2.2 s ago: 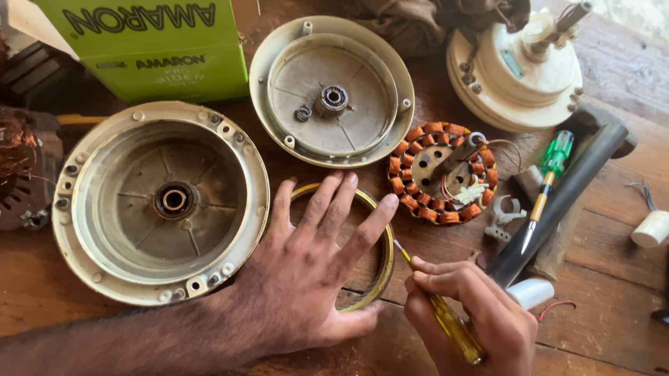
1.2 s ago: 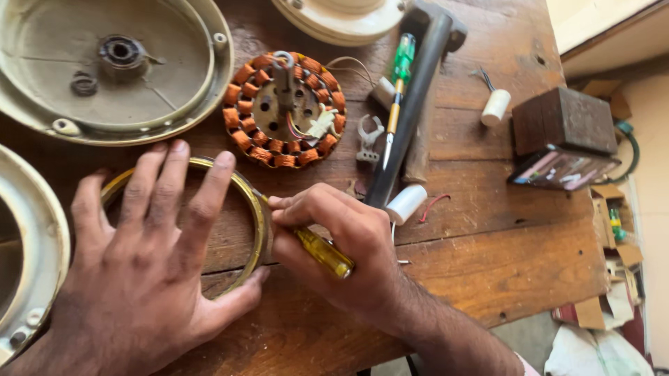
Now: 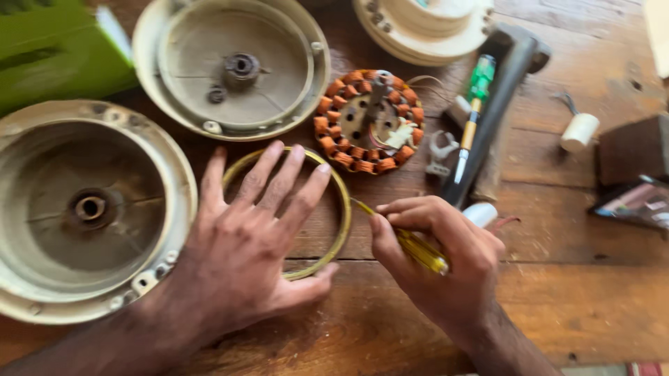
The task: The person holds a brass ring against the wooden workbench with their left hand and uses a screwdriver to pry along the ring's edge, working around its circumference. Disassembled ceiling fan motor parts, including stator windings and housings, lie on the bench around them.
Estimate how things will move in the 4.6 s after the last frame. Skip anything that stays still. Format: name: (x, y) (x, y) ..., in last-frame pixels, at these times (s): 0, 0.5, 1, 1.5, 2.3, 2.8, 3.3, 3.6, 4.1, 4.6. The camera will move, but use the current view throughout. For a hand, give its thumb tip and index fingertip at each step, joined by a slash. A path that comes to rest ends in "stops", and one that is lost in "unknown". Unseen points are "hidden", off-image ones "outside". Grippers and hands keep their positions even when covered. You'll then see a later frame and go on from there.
yellow-handled screwdriver: (406, 240) (414, 256) (395, 265) (373, 248) (385, 283) (392, 279) (387, 264) (385, 262) (445, 213) (382, 243)
brass ring: (281, 213) (295, 214) (284, 219) (254, 216) (288, 220) (295, 221) (297, 220) (296, 220) (294, 221) (253, 222)
left hand: (335, 276)/(320, 164) (347, 274)/(325, 169) (331, 279)/(311, 170) (306, 281)/(292, 168) (340, 277)/(320, 174) (351, 278)/(327, 175) (348, 283)/(328, 177) (351, 280)/(328, 178) (340, 282)/(323, 178) (307, 284)/(296, 178)
right hand: (377, 221)/(395, 218) (386, 238)/(404, 237) (368, 250)/(384, 244) (345, 246)/(352, 223) (387, 341)/(388, 335) (385, 358)/(395, 326) (383, 315)/(393, 313) (371, 297)/(385, 296) (447, 232)/(452, 219) (350, 225)/(362, 218)

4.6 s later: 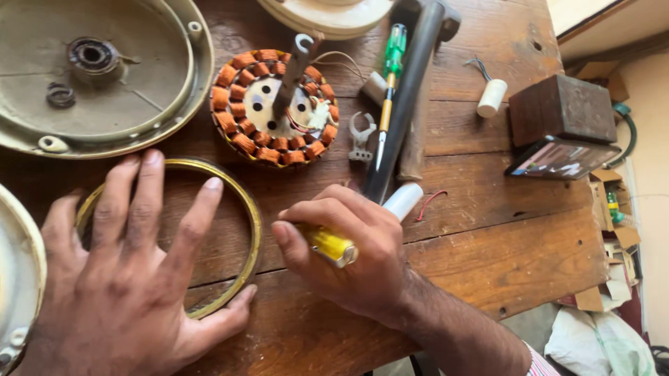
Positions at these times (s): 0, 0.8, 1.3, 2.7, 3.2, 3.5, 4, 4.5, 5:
yellow-handled screwdriver: (317, 238) (335, 251) (353, 237) (430, 204) (354, 327) outside (108, 333) outside (125, 375)
brass ring: (167, 240) (197, 235) (214, 231) (215, 220) (204, 213) (186, 213) stops
left hand: (247, 293)/(212, 181) (266, 289)/(221, 177) (284, 281)/(242, 175) (284, 266)/(242, 167) (279, 261)/(233, 156) (263, 262)/(224, 157) (262, 262)/(228, 160) (263, 264)/(223, 168) (261, 261)/(225, 167)
right hand: (280, 225)/(292, 216) (301, 241)/(293, 214) (320, 220)/(317, 203) (439, 193)/(416, 192) (299, 330)/(288, 311) outside outside/(88, 367) outside outside

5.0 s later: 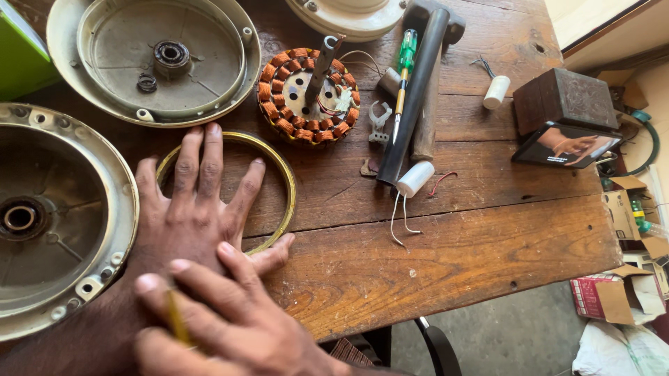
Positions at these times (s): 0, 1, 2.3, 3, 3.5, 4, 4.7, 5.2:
yellow-handled screwdriver: (178, 322) (533, 288) (388, 200) (340, 207) (362, 223) (373, 235) (362, 231) (362, 221)
brass ring: (224, 195) (224, 200) (233, 201) (211, 210) (248, 207) (253, 206) (251, 202) (256, 199)
left hand: (287, 245)/(257, 159) (289, 245)/(256, 163) (291, 249)/(256, 154) (281, 251)/(243, 151) (309, 249)/(271, 154) (315, 247)/(276, 155) (313, 242)/(276, 148) (318, 238)/(278, 150)
right hand: (161, 358)/(150, 331) (626, 354)/(589, 283) (361, 173)/(348, 155) (324, 204)/(335, 183) (340, 218)/(350, 205) (347, 234)/(348, 216) (336, 226)/(337, 209) (340, 220)/(340, 206)

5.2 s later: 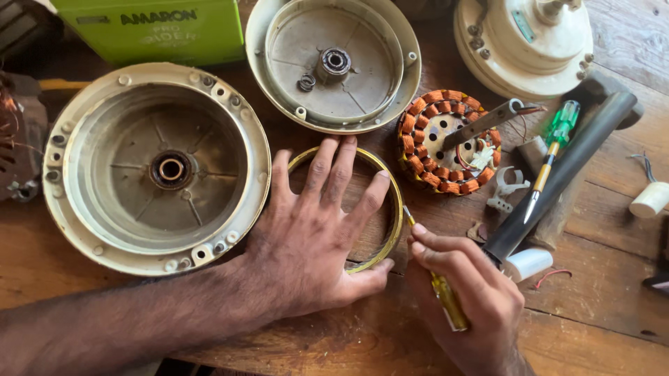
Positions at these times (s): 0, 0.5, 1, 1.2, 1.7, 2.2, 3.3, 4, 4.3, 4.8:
yellow-handled screwdriver: (438, 276) (443, 271) (442, 266) (442, 272) (434, 273) (436, 266) (434, 268) (433, 251) (437, 250) (468, 257)
left hand: (383, 271)/(380, 173) (384, 270)/(378, 175) (384, 268)/(377, 176) (382, 272)/(378, 179) (377, 272)/(375, 180) (377, 269)/(375, 178) (369, 274)/(370, 180) (371, 274)/(370, 181) stops
right hand: (413, 264)/(421, 251) (416, 263)/(425, 249) (418, 257)/(425, 246) (417, 256)/(423, 243) (410, 252)/(418, 240) (414, 252)/(421, 241) (408, 248)/(419, 240) (408, 242)/(421, 233) (408, 239)/(421, 227) (440, 251)/(454, 232)

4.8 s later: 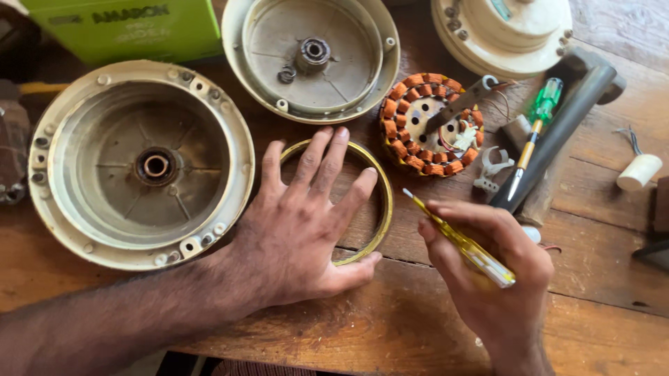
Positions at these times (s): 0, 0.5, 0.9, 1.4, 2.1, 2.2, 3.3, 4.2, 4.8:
yellow-handled screwdriver: (460, 240) (456, 281) (457, 275) (426, 286) (425, 285) (422, 287) (435, 225) (443, 188) (441, 204)
brass ring: (330, 203) (328, 212) (324, 220) (328, 214) (332, 201) (332, 201) (309, 197) (318, 215) (327, 213)
left hand: (371, 261)/(365, 170) (372, 271)/(363, 178) (375, 279)/(361, 178) (372, 269)/(363, 177) (378, 257)/(366, 169) (378, 256)/(366, 169) (354, 253)/(353, 164) (353, 281)/(359, 184) (361, 278)/(369, 185)
right hand: (432, 236)/(445, 216) (434, 251)/(456, 248) (442, 265)/(468, 270) (404, 270)/(417, 267) (397, 266)/(405, 258) (398, 261)/(406, 254) (393, 192)/(401, 196) (418, 196)/(477, 140) (432, 205)/(474, 151)

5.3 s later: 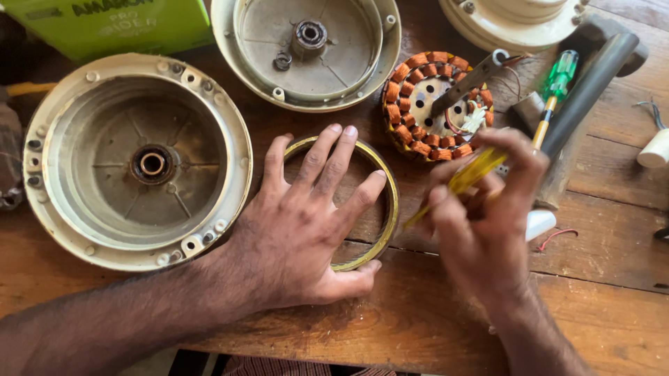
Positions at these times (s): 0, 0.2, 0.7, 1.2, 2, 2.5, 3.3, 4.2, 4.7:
yellow-handled screwdriver: (458, 184) (461, 184) (461, 184) (467, 192) (467, 183) (473, 187) (487, 202) (460, 228) (455, 245)
left hand: (371, 267)/(374, 172) (371, 268)/(375, 173) (371, 269)/(374, 173) (372, 268)/(374, 172) (368, 267)/(372, 172) (369, 267)/(373, 172) (376, 267)/(373, 173) (385, 271)/(377, 179) (385, 271)/(377, 178)
right hand: (445, 194)/(487, 142) (446, 193)/(492, 143) (441, 190)/(485, 140) (445, 188)/(500, 145) (443, 181)/(506, 144) (447, 183)/(507, 158) (477, 203)/(482, 193) (499, 263)/(478, 282) (484, 262)/(470, 275)

